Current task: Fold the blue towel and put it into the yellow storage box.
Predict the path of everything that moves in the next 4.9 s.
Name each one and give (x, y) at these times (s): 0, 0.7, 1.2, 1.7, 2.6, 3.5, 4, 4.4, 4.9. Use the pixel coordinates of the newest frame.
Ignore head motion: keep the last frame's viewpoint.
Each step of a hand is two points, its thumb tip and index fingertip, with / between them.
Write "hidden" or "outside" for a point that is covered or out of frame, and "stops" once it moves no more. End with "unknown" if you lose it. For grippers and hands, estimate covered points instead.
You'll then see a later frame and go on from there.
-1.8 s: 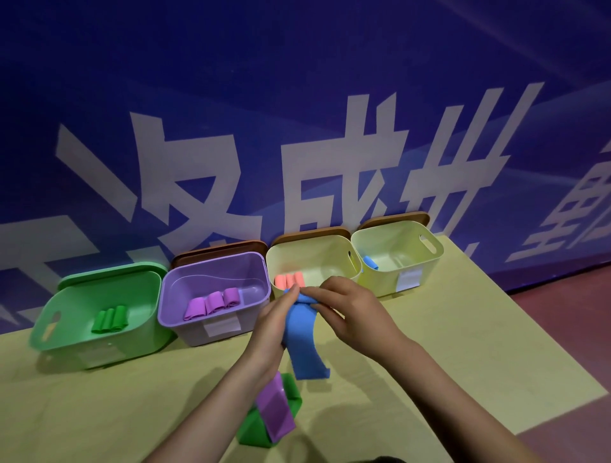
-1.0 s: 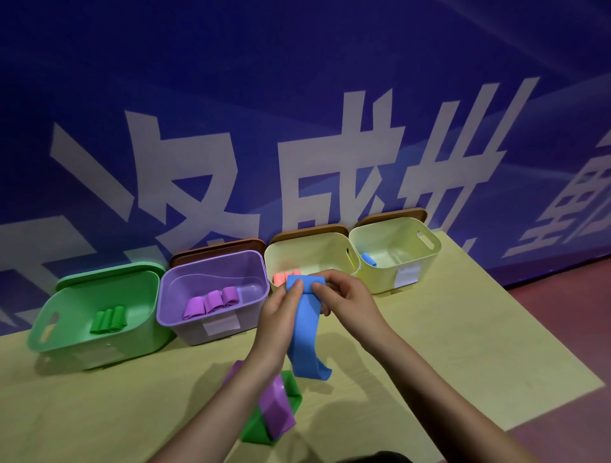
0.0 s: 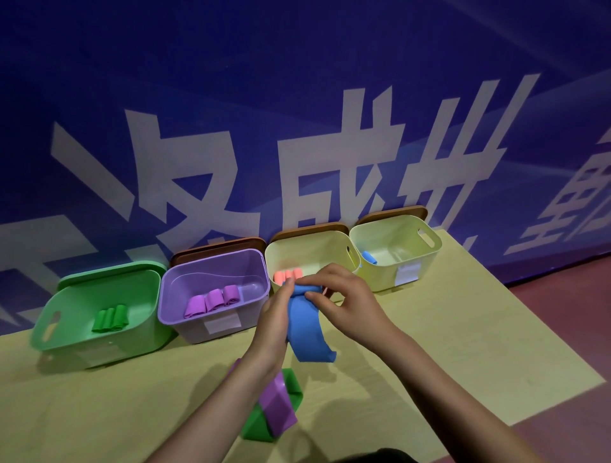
blue towel strip: (305, 321) (306, 308) (302, 312) (302, 313) (305, 309) (314, 313) (312, 302) stops
left hand: (293, 277)/(312, 282) (301, 282)/(311, 281) (301, 281)/(311, 293) (297, 284)/(312, 286) (303, 289)/(315, 297) (309, 296)/(319, 301) (306, 297)/(315, 298) (301, 295)/(311, 297) (303, 289)/(312, 295)
right hand: (310, 290)/(295, 277) (316, 283)/(315, 290) (316, 284)/(310, 279) (316, 284)/(307, 270) (316, 294)/(307, 285) (323, 302)/(311, 292) (318, 304)/(310, 289) (318, 303)/(309, 282) (317, 302)/(306, 281)

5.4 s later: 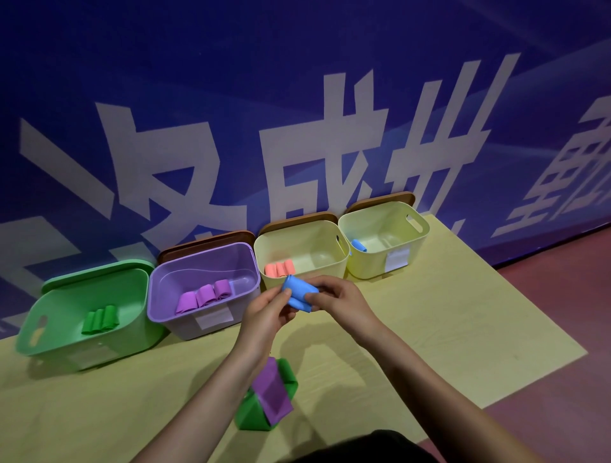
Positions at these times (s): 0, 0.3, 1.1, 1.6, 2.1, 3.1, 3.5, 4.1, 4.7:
blue towel strip: (301, 292) (299, 290) (294, 282) (291, 283) (307, 277) (389, 261) (432, 256) (432, 224) (384, 228)
left hand: (289, 290)/(299, 287) (287, 288)/(296, 287) (276, 282)/(284, 276) (274, 282)/(284, 276) (292, 269)/(303, 266) (380, 259)/(394, 259) (427, 247)/(432, 252) (430, 224)/(432, 220) (376, 222)/(370, 223)
right hand: (307, 296)/(298, 285) (305, 296)/(299, 287) (298, 293)/(297, 282) (296, 293)/(292, 278) (309, 290)/(311, 268) (385, 273)/(388, 264) (435, 256)/(431, 256) (436, 222)/(431, 222) (387, 228)/(389, 230)

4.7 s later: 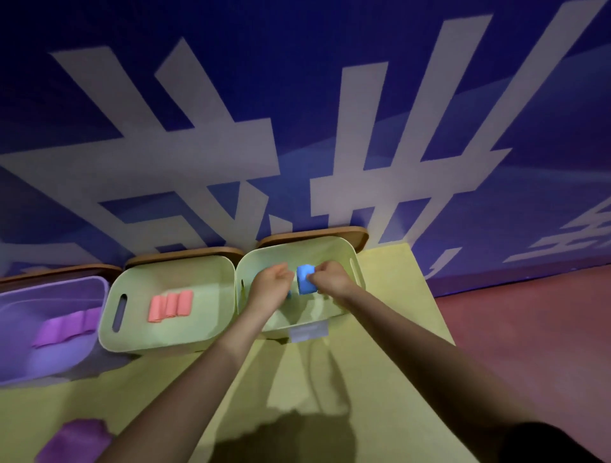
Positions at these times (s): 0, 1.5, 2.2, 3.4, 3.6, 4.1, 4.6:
blue towel strip: (306, 279) (295, 281) stops
left hand: (292, 273)/(290, 267) (235, 278)/(243, 260) stops
right hand: (312, 279)/(312, 284) (298, 279)/(307, 286) (296, 278)/(308, 286) (299, 284)/(304, 287) (298, 281)/(305, 285) (298, 282)/(305, 289) (296, 275)/(310, 284)

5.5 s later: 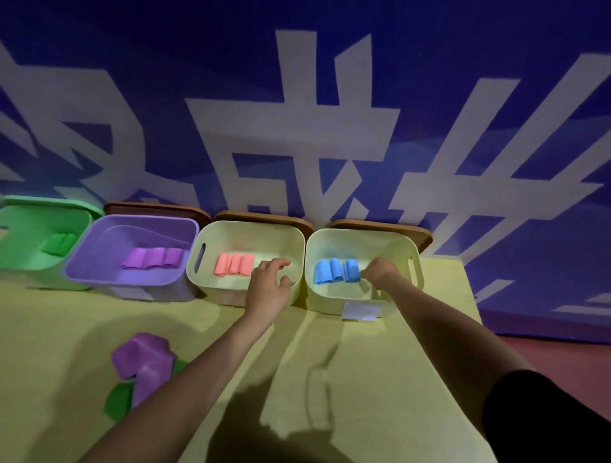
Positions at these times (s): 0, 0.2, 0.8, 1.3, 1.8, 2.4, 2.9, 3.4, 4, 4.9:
left hand: (283, 277)/(289, 262) (277, 275)/(284, 261) (330, 255)/(337, 257) (332, 268)/(333, 268) (330, 265)/(333, 270) (331, 263)/(336, 266) (333, 265)/(336, 268) (334, 257)/(338, 263) (326, 265)/(326, 260) (327, 261)/(328, 259)
right hand: (363, 274)/(369, 279) (360, 272)/(364, 278) (341, 268)/(347, 274) (345, 264)/(350, 272) (345, 266)/(351, 271) (347, 266)/(349, 272) (345, 269)/(350, 274) (348, 262)/(357, 272) (344, 270)/(349, 274) (350, 265)/(358, 273)

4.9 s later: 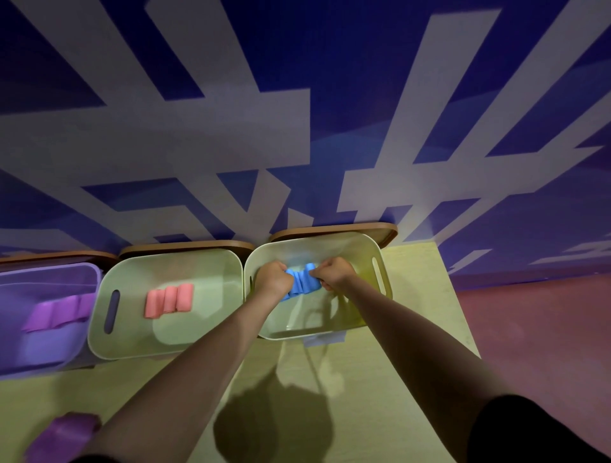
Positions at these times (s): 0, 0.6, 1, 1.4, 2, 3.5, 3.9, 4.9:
left hand: (282, 274)/(283, 269) (284, 277)/(289, 268) (295, 279)/(296, 274) (289, 283)/(300, 273) (285, 284)/(297, 275) (285, 281)/(295, 275) (283, 277)/(290, 271) (265, 254)/(278, 249)
right hand: (311, 272)/(320, 282) (311, 277)/(322, 278) (311, 281)/(321, 286) (312, 278)/(322, 285) (308, 274)/(312, 279) (310, 273)/(313, 270) (310, 267)/(314, 268) (327, 267)/(327, 277)

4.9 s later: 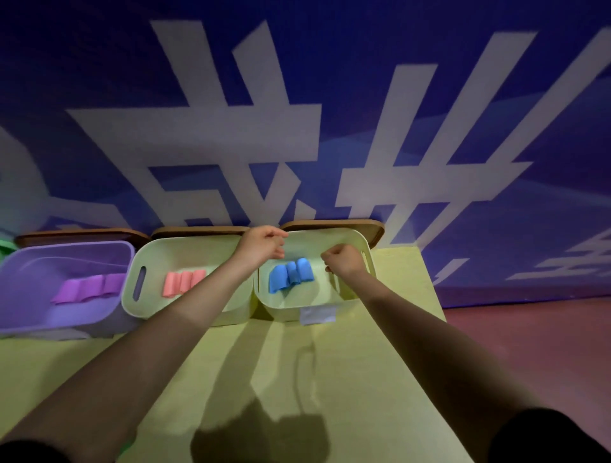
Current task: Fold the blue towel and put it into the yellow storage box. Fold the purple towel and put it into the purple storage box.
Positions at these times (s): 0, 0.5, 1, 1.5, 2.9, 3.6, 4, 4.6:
purple towel strip: (88, 403) (88, 403) (88, 403) (94, 421) outside outside outside outside
left hand: (274, 238)/(285, 236) (168, 322)/(179, 317) (26, 421)/(23, 429) (72, 429)/(82, 426) outside outside outside outside
right hand: (324, 256)/(324, 264) (221, 325)/(220, 336) (99, 412)/(109, 418) (99, 408)/(97, 411) outside outside outside outside

